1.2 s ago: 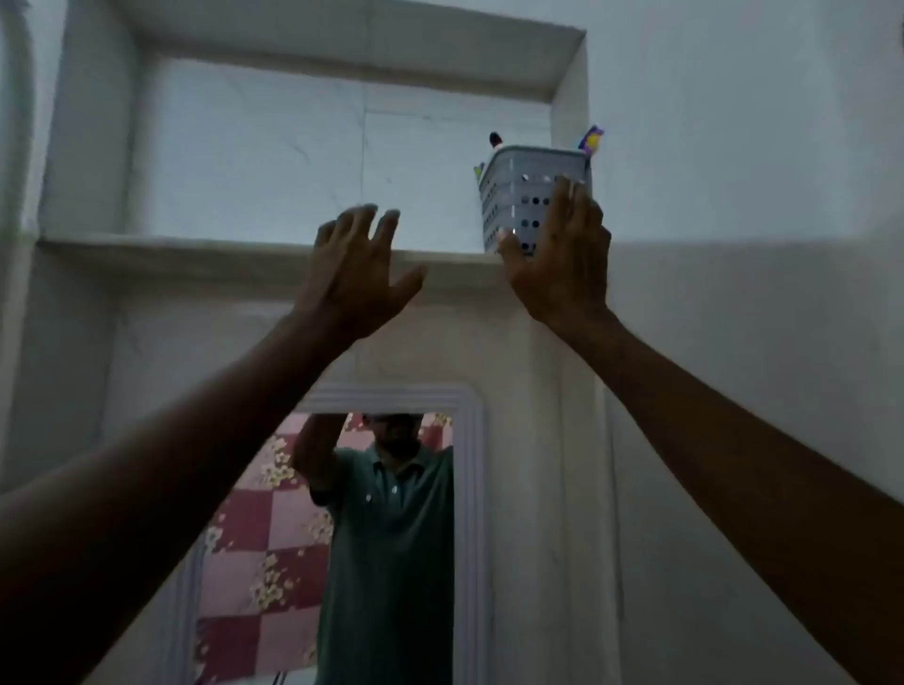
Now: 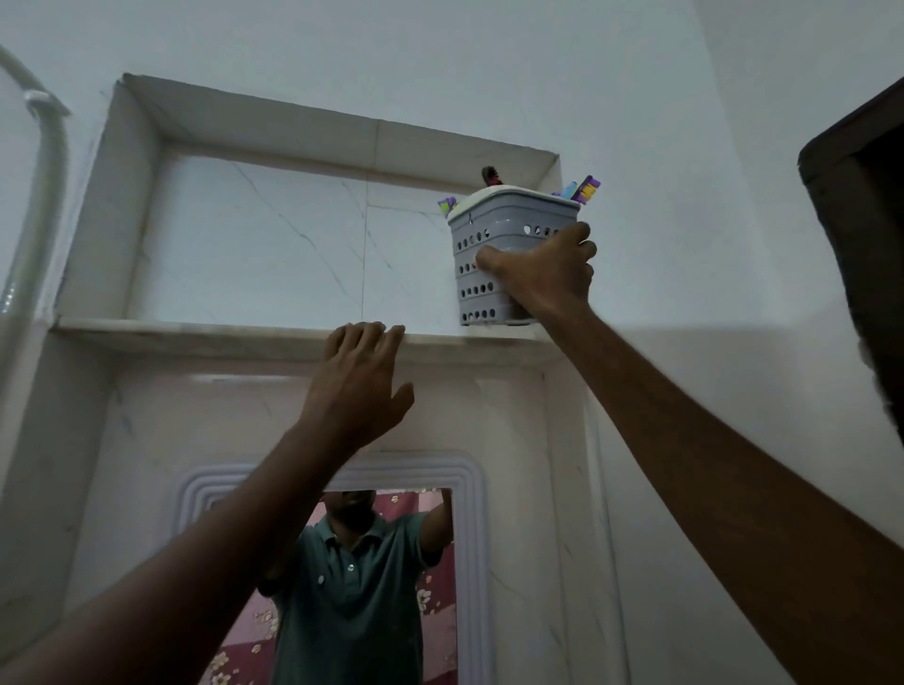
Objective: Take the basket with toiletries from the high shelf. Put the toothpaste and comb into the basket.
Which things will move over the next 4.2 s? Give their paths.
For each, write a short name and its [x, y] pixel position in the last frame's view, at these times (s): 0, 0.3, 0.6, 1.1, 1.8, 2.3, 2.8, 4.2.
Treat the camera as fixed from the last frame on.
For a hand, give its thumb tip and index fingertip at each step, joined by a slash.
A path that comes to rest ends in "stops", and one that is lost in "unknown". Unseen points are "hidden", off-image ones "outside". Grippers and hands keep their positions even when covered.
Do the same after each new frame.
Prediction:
gray perforated toiletry basket: [511, 257] [532, 339] [526, 569] outside outside outside outside outside
left hand: [411, 385]/[393, 331] [404, 440]/[381, 378] [393, 628]/[379, 548] outside outside outside outside outside
right hand: [483, 252]/[567, 230] [497, 337]/[588, 299] [477, 585]/[581, 508] outside outside outside outside outside

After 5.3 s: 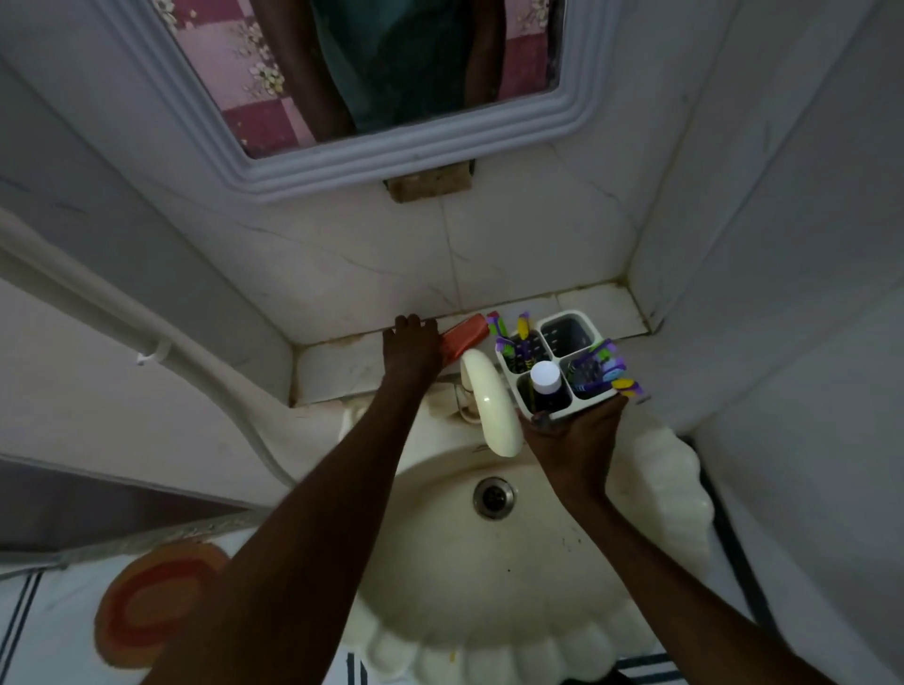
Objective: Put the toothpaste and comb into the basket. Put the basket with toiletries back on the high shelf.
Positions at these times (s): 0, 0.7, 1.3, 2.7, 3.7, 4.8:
orange-red comb: [458, 339] [534, 284] [580, 318] hidden hidden hidden
left hand: [444, 351]/[426, 332] [521, 246]/[519, 241] [543, 288]/[562, 286] unknown

